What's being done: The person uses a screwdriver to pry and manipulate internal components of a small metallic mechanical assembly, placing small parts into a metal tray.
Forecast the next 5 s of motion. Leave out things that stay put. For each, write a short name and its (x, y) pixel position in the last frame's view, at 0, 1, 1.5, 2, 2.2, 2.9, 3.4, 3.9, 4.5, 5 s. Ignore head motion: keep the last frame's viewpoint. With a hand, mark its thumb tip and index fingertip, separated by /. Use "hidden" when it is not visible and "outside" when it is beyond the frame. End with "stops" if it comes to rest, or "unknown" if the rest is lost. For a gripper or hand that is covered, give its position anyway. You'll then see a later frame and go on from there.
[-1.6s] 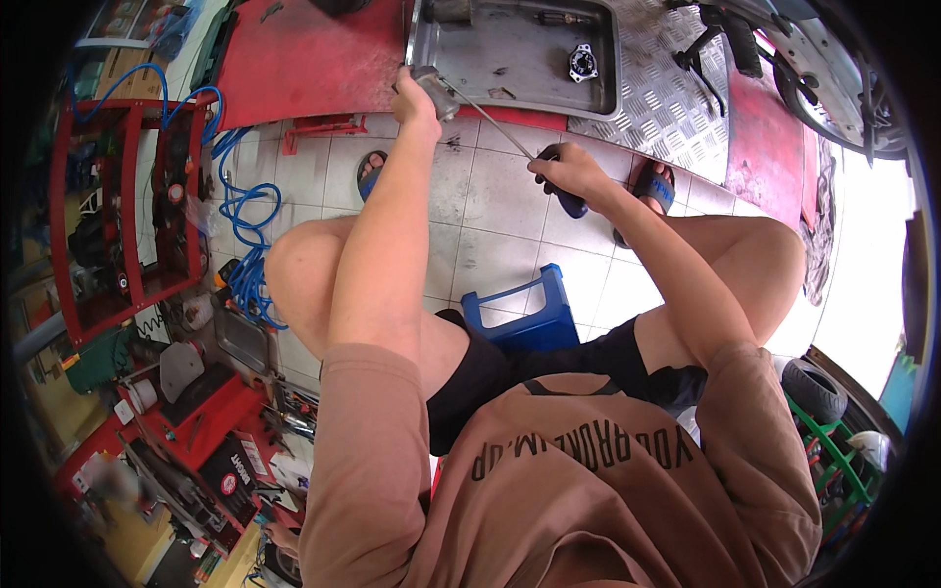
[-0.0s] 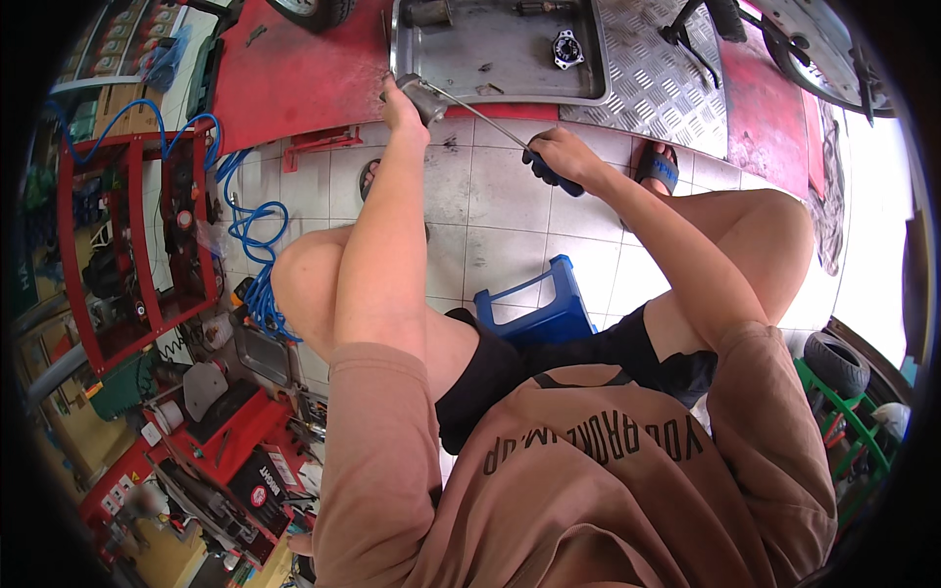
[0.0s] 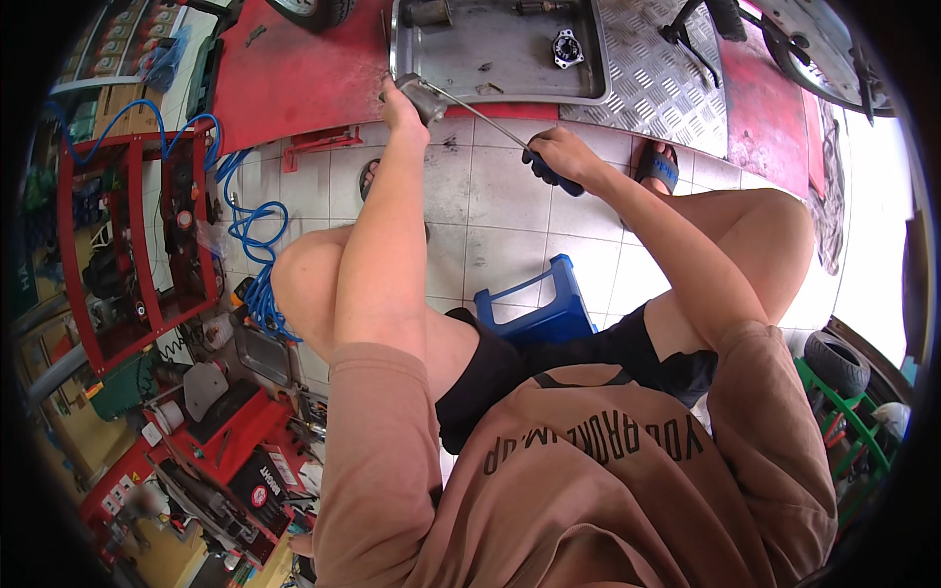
left hand: (383, 74)/(404, 83) (374, 77)/(407, 70) (376, 75)/(404, 73) (375, 79)/(399, 77) (374, 76)/(397, 77) (379, 72)/(398, 81) (382, 72)/(403, 83) (386, 71)/(402, 88) (395, 68)/(409, 88) (408, 68)/(411, 92)
right hand: (534, 148)/(529, 163) (532, 144)/(528, 161) (527, 151)/(529, 163) (519, 154)/(531, 153) (518, 148)/(527, 153) (524, 152)/(535, 152) (524, 153)/(533, 152) (522, 157)/(536, 151) (527, 142)/(540, 142) (524, 146)/(540, 138)

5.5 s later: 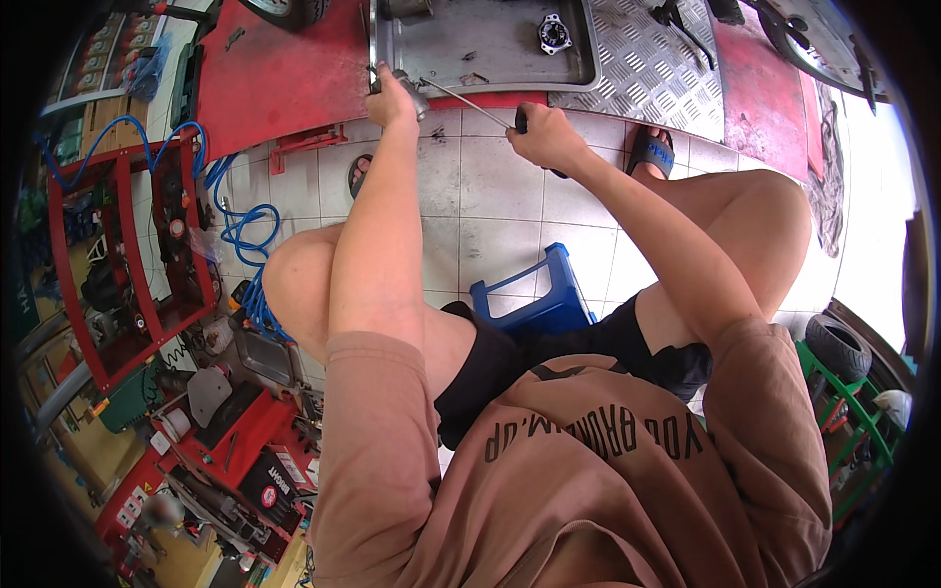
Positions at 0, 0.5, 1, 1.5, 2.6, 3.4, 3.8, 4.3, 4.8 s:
blue-handled long screwdriver: (498, 122) (496, 122) (503, 98) (505, 47) (484, 40) (493, 65) (496, 77) (520, 58) (513, 77)
gray metal starter motor: (413, 96) (412, 96) (395, 87) (351, 86) (451, 65) (482, 132) (472, 168) (361, 100) (373, 77)
left hand: (385, 62)/(393, 90) (382, 62)/(389, 91) (354, 67)/(385, 61) (312, 46)/(366, 42) (447, 89)/outside (456, 96)/(419, 38) (438, 73)/(531, 137) (308, 81)/(367, 73) (307, 61)/(366, 54)
right hand: (510, 132)/(524, 128) (511, 131)/(523, 129) (509, 110)/(524, 126) (513, 79)/(532, 97) (483, 37)/(485, 70) (493, 113)/(491, 103) (513, 196)/(484, 90) (560, 93)/(537, 78) (559, 104)/(535, 90)

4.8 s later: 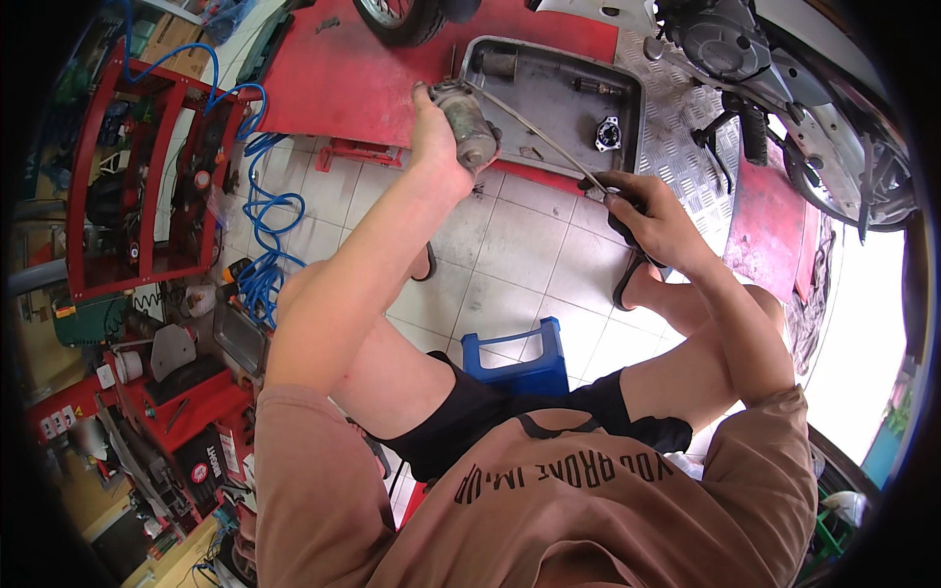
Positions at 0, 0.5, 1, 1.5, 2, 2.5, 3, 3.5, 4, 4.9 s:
blue-handled long screwdriver: (581, 168) (583, 172) (586, 187) (574, 187) (561, 198) (566, 284) (525, 278) (523, 198) (524, 202) (518, 211)
gray metal starter motor: (466, 123) (469, 120) (470, 118) (468, 119) (466, 133) (442, 130) (421, 134) (453, 124) (477, 133) (470, 135)
left hand: (418, 85)/(467, 101) (422, 81)/(471, 95) (420, 75)/(468, 93) (417, 81)/(455, 97) (421, 94)/(439, 115) (394, 88)/(425, 103) (363, 90)/(403, 99) (422, 84)/(446, 101) (459, 92)/(468, 118) (451, 97)/(454, 120)
right hand: (610, 200)/(593, 183) (615, 205)/(599, 188) (616, 210)/(603, 215) (602, 201)/(583, 225) (574, 223)/(587, 232) (596, 293)/(580, 322) (566, 314)/(534, 320) (560, 233)/(541, 242) (544, 239)/(536, 240) (534, 238)/(525, 242)

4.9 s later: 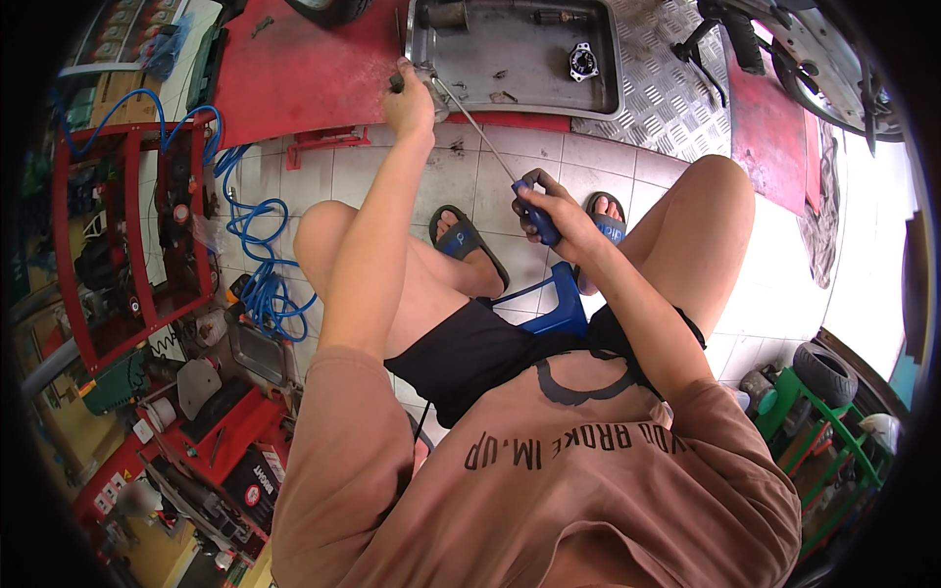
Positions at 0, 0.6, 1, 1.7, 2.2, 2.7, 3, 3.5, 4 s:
left hand: (402, 60)/(413, 83) (403, 59)/(413, 83) (406, 56)/(418, 82) (401, 58)/(414, 81) (404, 59)/(413, 82) (407, 60)/(416, 86) (408, 60)/(414, 86) (413, 57)/(412, 81) (421, 56)/(412, 79)
right hand: (525, 189)/(516, 194) (524, 185)/(510, 197) (524, 187)/(508, 201) (515, 194)/(504, 203) stops

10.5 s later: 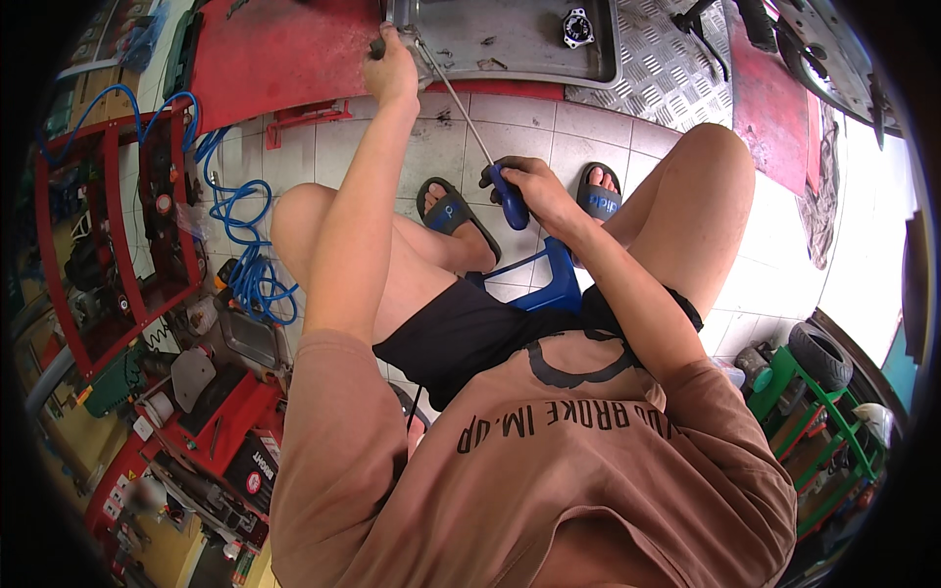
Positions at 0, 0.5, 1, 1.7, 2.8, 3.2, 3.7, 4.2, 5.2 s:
blue-handled long screwdriver: (476, 137) (485, 135) (486, 133) (482, 130) (487, 130) (492, 134) (500, 67) (459, 31) (572, 18)
gray metal starter motor: (419, 60) (419, 62) (419, 61) (418, 61) (414, 59) (413, 61) (423, 65) (411, 66) (461, 53)
left hand: (386, 25)/(396, 48) (385, 25)/(395, 47) (387, 25)/(397, 47) (384, 25)/(394, 46) (379, 23)/(390, 42) (376, 25)/(391, 42) (397, 29)/(414, 48) (376, 32)/(391, 55) (420, 15)/(458, 37)
right hand: (501, 169)/(487, 174) (496, 168)/(505, 164) (507, 158)/(509, 163) (505, 169)/(503, 166) (515, 155)/(501, 171) (516, 156)/(502, 169) (478, 88)/(479, 101) (440, 56)/(454, 63) (566, 44)/(579, 65)

